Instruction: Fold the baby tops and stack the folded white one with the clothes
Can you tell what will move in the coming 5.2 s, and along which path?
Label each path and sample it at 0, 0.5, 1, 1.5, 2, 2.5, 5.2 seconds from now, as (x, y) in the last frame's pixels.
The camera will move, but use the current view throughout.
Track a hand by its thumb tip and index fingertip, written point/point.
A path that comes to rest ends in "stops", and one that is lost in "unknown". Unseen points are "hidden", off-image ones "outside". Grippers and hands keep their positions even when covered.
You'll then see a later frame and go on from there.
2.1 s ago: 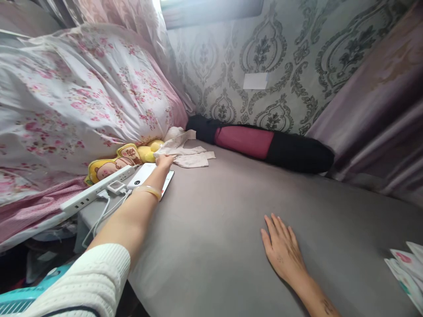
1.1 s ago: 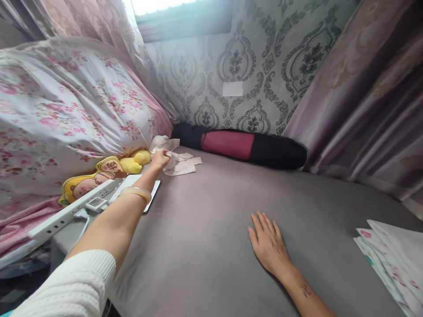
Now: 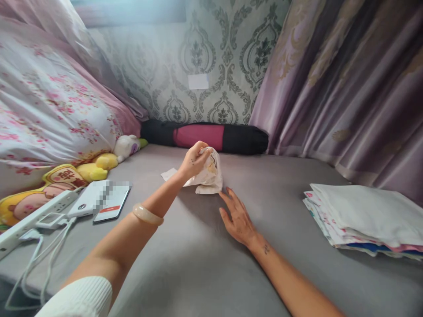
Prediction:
white patterned long-sleeve baby top: (207, 174) (216, 184) (232, 198) (229, 204) (226, 205) (229, 200) (229, 146)
left hand: (212, 150)/(209, 151) (221, 159)/(217, 160) (209, 181)/(217, 169) (225, 178)/(222, 182) (228, 176)/(228, 189) (207, 196)/(209, 190) (203, 116)/(201, 118)
right hand: (223, 209)/(220, 193) (246, 192)/(240, 186) (259, 194)/(255, 194) (264, 195)/(258, 194) (239, 200)/(229, 196) (249, 190)/(244, 187) (274, 123)/(269, 127)

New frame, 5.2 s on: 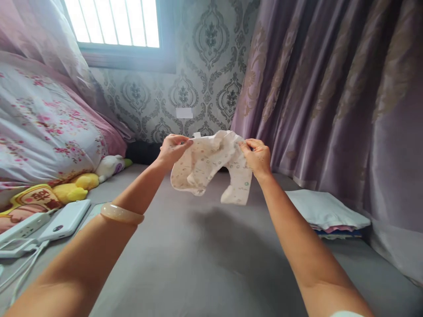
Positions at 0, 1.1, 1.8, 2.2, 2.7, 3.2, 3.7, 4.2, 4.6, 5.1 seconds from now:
white patterned long-sleeve baby top: (210, 159) (200, 186) (198, 231) (199, 236) (201, 229) (202, 223) (204, 224) (205, 221) (202, 213) (201, 212)
left hand: (192, 139)/(189, 140) (163, 154)/(168, 154) (173, 184)/(176, 185) (179, 191)/(181, 190) (183, 189)/(185, 189) (186, 187)/(187, 189) (197, 185)/(197, 186) (199, 188)/(200, 184) (223, 197)/(225, 199) (225, 201)/(227, 198)
right hand: (239, 144)/(237, 147) (234, 160)/(233, 159) (226, 184)/(225, 184) (222, 191)/(221, 190) (220, 190)/(220, 190) (221, 188)/(219, 188) (214, 188)/(214, 187) (236, 191)/(236, 192) (246, 222)/(246, 214) (247, 215)/(243, 214)

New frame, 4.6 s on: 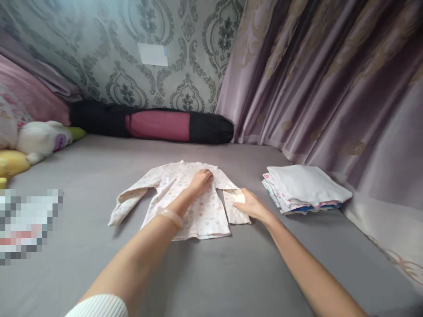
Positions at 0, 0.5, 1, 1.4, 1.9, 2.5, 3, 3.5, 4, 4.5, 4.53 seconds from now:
left hand: (211, 177)/(214, 178) (213, 180)/(216, 176) (213, 180)/(216, 176) (214, 181)/(216, 176) (218, 185)/(217, 179) (230, 237)/(224, 234) (228, 230)/(225, 236) (206, 214)/(208, 216) (200, 212)/(198, 208) (203, 212)/(196, 196) (203, 212)/(196, 196)
right hand: (236, 203)/(236, 195) (239, 199)/(234, 196) (248, 197)/(251, 197) (265, 174)/(265, 167) (254, 182)/(249, 180) (225, 186)/(221, 189) (224, 184)/(222, 188) (197, 182)/(200, 173) (204, 164)/(201, 164) stops

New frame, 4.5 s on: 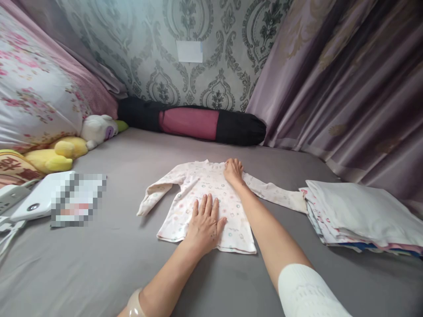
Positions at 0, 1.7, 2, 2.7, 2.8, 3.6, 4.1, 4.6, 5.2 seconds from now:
left hand: (224, 219)/(217, 200) (165, 170)/(163, 169) (165, 161)/(162, 162) (138, 154)/(135, 153) (137, 156)/(131, 153) (164, 177)/(167, 179) (183, 189)/(180, 190) (176, 186)/(177, 188) (179, 221)/(168, 224)

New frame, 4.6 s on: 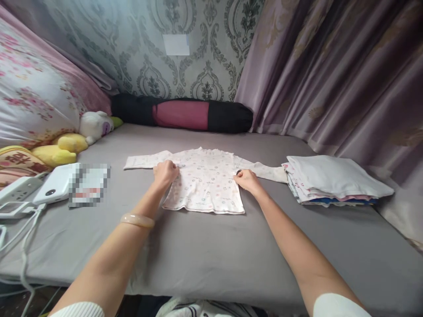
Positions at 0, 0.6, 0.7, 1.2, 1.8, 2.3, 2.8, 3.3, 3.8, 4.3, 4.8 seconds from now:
left hand: (176, 170)/(176, 172) (180, 194)/(171, 198) (180, 197)/(169, 201) (172, 196)/(165, 194) (217, 178)/(215, 181) (219, 179)/(218, 180) (218, 180)/(217, 180) (225, 173)/(224, 175) (235, 169)/(237, 163) (241, 174)/(240, 161) (234, 164)/(231, 155)
right hand: (236, 178)/(236, 182) (235, 201)/(247, 208) (235, 204)/(248, 210) (238, 205)/(250, 210) (262, 186)/(259, 188) (271, 187)/(272, 183) unknown

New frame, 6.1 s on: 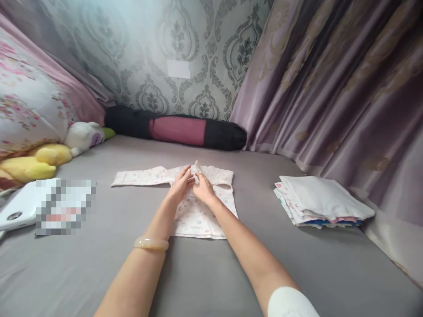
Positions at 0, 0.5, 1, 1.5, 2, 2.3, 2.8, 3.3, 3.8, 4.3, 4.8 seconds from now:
left hand: (191, 169)/(191, 167) (193, 168)/(195, 169) (194, 177)/(193, 172) (190, 180)/(191, 173) (189, 181)/(190, 173) (189, 181)/(191, 173) (186, 181)/(189, 173) (198, 185)/(196, 179) (196, 183)/(194, 175) (194, 184)/(195, 180) (188, 178)/(192, 178)
right hand: (195, 184)/(193, 173) (190, 191)/(185, 182) (195, 183)/(198, 176) (211, 180)/(218, 175) (232, 173)/(232, 177) (227, 174)/(229, 174) (232, 174)/(230, 172) (215, 176)/(223, 170) (209, 174)/(213, 167) (205, 175)/(208, 169) (190, 174)/(193, 168)

